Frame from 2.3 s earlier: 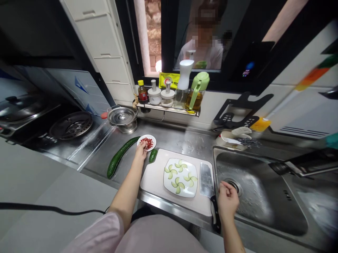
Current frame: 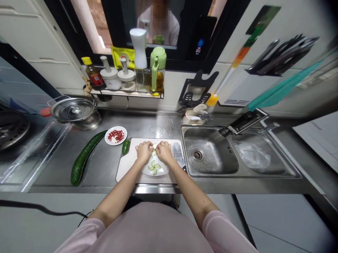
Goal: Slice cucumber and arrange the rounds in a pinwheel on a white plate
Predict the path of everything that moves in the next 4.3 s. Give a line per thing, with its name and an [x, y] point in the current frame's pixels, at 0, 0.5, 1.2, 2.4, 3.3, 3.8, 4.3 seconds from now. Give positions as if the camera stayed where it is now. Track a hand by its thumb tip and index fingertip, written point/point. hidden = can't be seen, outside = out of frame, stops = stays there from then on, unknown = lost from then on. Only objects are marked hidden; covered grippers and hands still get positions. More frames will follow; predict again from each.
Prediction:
left hand: [153, 148]/[153, 146] [154, 148]/[153, 147] [153, 147]/[152, 146] [135, 145]/[134, 144] [108, 139]/[110, 138] stops
right hand: [157, 148]/[157, 150] [156, 148]/[157, 149] [157, 147]/[157, 148] [180, 148]/[179, 149] [181, 159]/[182, 158] stops

